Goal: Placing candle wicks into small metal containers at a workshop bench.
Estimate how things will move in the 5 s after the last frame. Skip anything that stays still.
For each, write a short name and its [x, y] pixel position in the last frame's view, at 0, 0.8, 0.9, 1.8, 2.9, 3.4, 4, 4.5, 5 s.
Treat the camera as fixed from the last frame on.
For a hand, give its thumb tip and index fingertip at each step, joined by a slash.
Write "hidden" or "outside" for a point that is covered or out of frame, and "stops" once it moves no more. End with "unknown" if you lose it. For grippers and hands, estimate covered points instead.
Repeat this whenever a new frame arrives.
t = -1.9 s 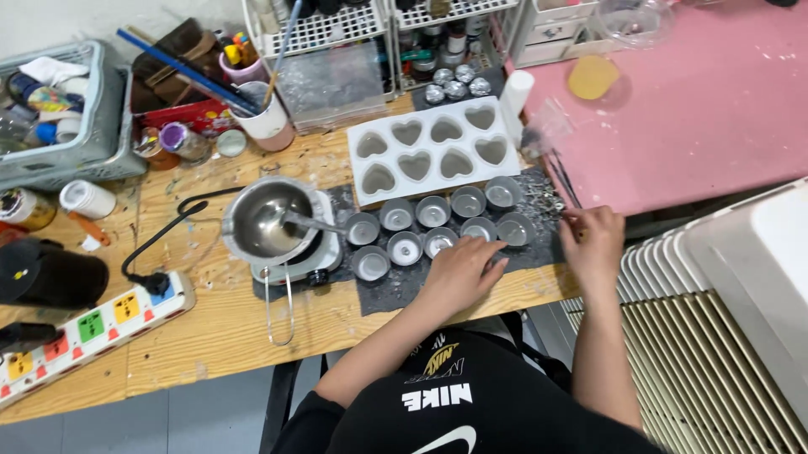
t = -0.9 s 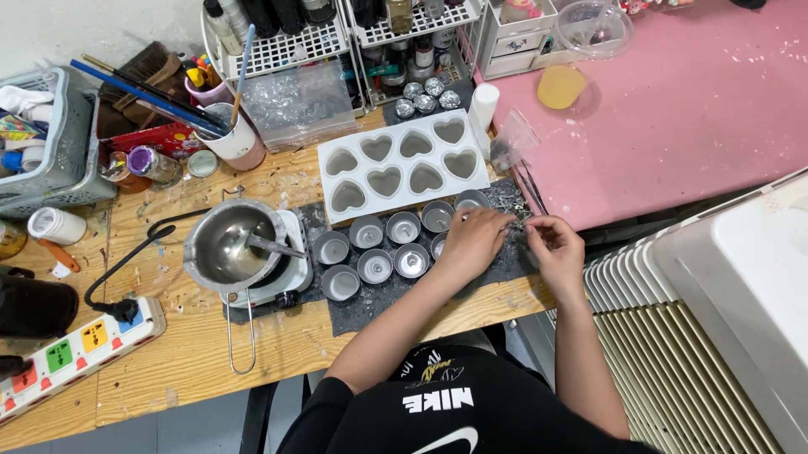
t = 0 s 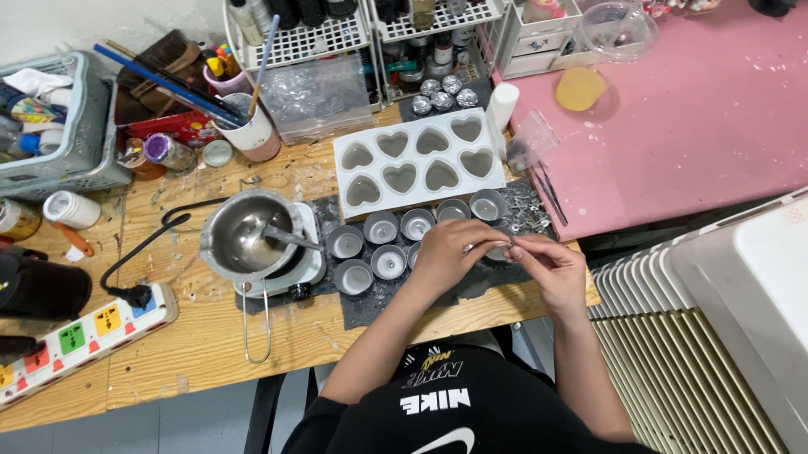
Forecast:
short candle wick with metal tab: [509, 243] [408, 274] [400, 278] [364, 268] [356, 279] stops
left hand: [501, 246]/[504, 240] [397, 288]/[394, 278] [389, 291]/[386, 283] [356, 302]/[344, 283] [360, 299]/[335, 278] stops
right hand: [518, 252]/[517, 239] [411, 283]/[409, 269] [401, 289]/[396, 276] [366, 271]/[367, 265] [358, 281]/[355, 274] [357, 282]/[354, 274] [355, 282]/[353, 275] [357, 282]/[354, 275] [375, 259]/[372, 252]

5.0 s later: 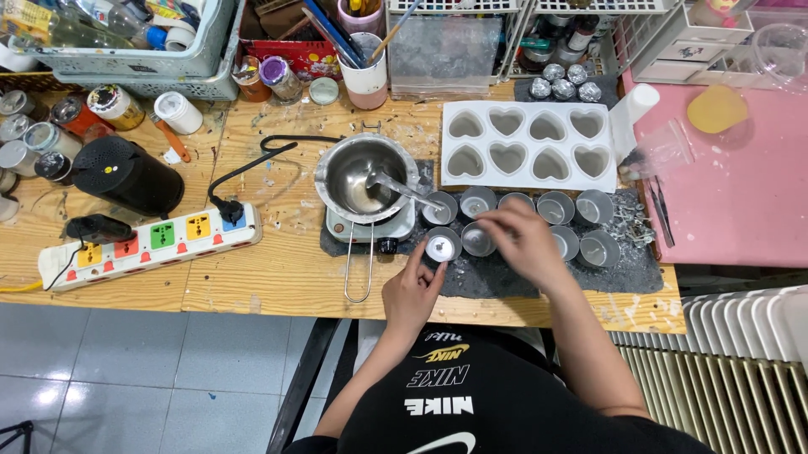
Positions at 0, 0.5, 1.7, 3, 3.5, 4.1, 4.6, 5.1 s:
left hand: [445, 267]/[427, 237] [492, 270]/[495, 254] [527, 254]/[526, 254] [520, 221]/[520, 213] [515, 216]/[520, 209] [518, 215]/[521, 209] [526, 221]/[526, 213] [512, 212]/[511, 206]
right hand: [479, 230]/[476, 222] [632, 234]/[633, 232] [629, 250]/[631, 244] [598, 243]/[597, 233] [539, 270]/[534, 252] [530, 269]/[521, 252] [567, 262]/[553, 242] [590, 238]/[581, 219]

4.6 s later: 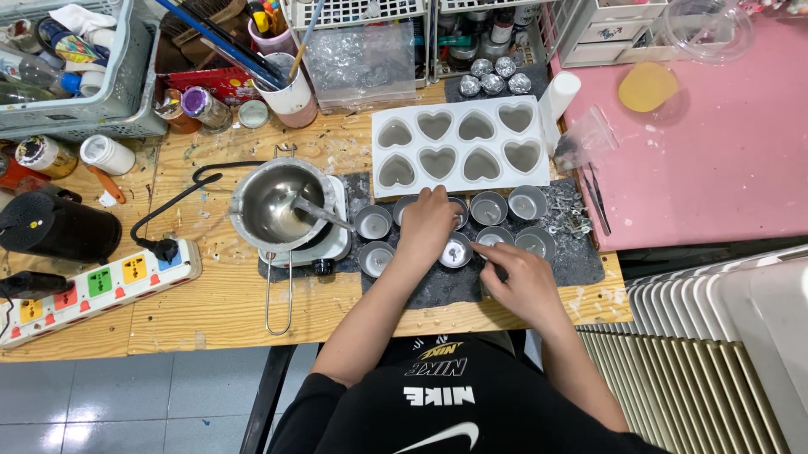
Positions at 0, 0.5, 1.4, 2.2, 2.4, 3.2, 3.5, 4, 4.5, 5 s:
small clear zip bag of metal wick tabs: [585, 139] [585, 139] [585, 139] [603, 149] [537, 198] [452, 230] [451, 248] [454, 227] [463, 231] [484, 238]
left hand: [456, 224]/[456, 216] [444, 216]/[442, 210] [449, 219]/[447, 208] [528, 217]/[525, 202] [531, 210]/[538, 198] [463, 252]/[452, 253] [450, 248]/[442, 247] [463, 246]/[451, 248] [459, 253]/[447, 251] [451, 238]/[456, 218]
right hand: [487, 265]/[474, 245] [510, 237]/[502, 218] [521, 223]/[513, 203] [620, 163]/[620, 161] [552, 219]/[554, 210] [462, 269]/[467, 274] [467, 254]/[471, 259] [464, 257]/[469, 257] [494, 238]/[495, 241] [520, 248]/[526, 235]

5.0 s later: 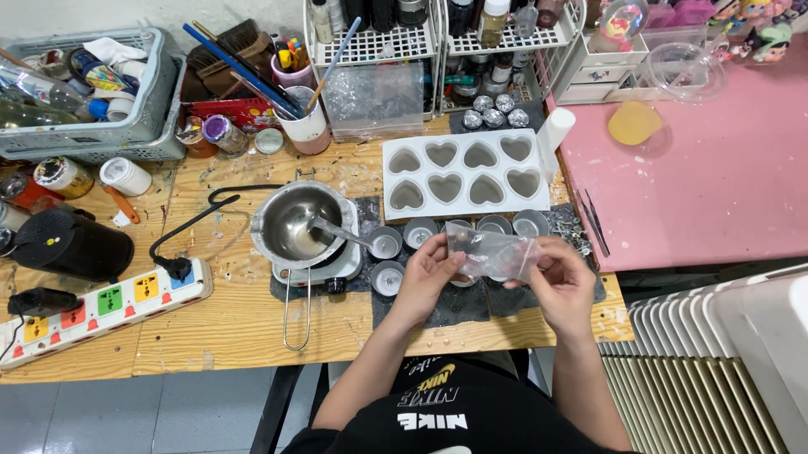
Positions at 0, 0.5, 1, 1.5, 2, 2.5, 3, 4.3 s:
small clear zip bag of metal wick tabs: [491, 255] [496, 266] [497, 271] [583, 183] [582, 171] stops
short candle wick with metal tab: hidden hidden hidden hidden hidden hidden [533, 247] [513, 232]
left hand: [459, 255]/[463, 237] [465, 265]/[464, 254] [476, 271]/[472, 241] [527, 255]/[530, 236] [524, 251]/[527, 240] [526, 247]/[531, 236] [530, 248]/[541, 241] [504, 240]/[507, 229]
right hand: [526, 264]/[532, 252] [519, 284]/[514, 268] [515, 280]/[509, 266] [599, 186]/[596, 166] [587, 223]/[595, 213] [560, 248]/[565, 238] [537, 256]/[542, 247] [522, 239]/[521, 227]

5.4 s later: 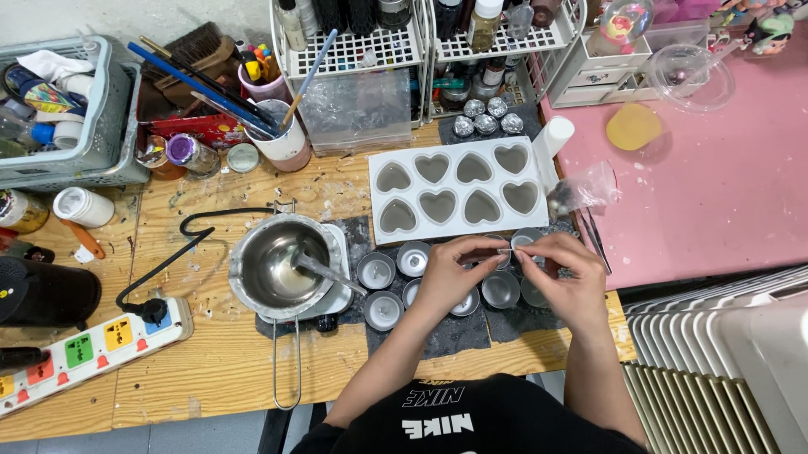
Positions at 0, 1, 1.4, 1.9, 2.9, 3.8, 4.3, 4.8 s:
short candle wick with metal tab: [509, 251] [502, 235] [486, 203] [475, 204] stops
left hand: [501, 260]/[505, 243] [487, 251]/[486, 234] [464, 237]/[461, 222] [464, 241]/[460, 227] stops
right hand: [521, 257]/[522, 247] [518, 244]/[517, 233] [497, 202]/[498, 195] [481, 204]/[481, 198] [479, 202]/[477, 196] stops

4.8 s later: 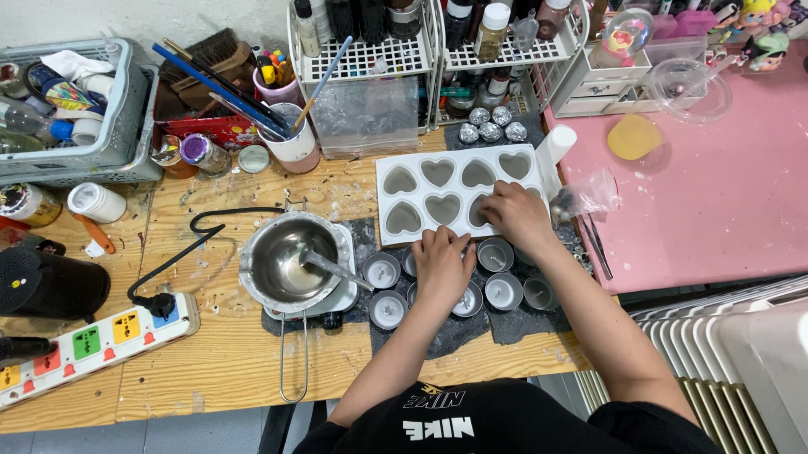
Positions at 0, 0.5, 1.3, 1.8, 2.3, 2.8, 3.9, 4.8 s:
left hand: [473, 250]/[469, 239] [472, 251]/[468, 239] [473, 251]/[467, 239] [473, 252]/[468, 240] [475, 250]/[469, 238] [472, 248]/[468, 237] [472, 249]/[466, 239] [486, 258]/[485, 242]
right hand: [487, 215]/[486, 210] [486, 214]/[487, 208] [487, 215]/[486, 207] [487, 215]/[487, 208] [519, 207]/[521, 200] [519, 220]/[521, 211] [513, 223]/[512, 217] [592, 268]/[592, 255]

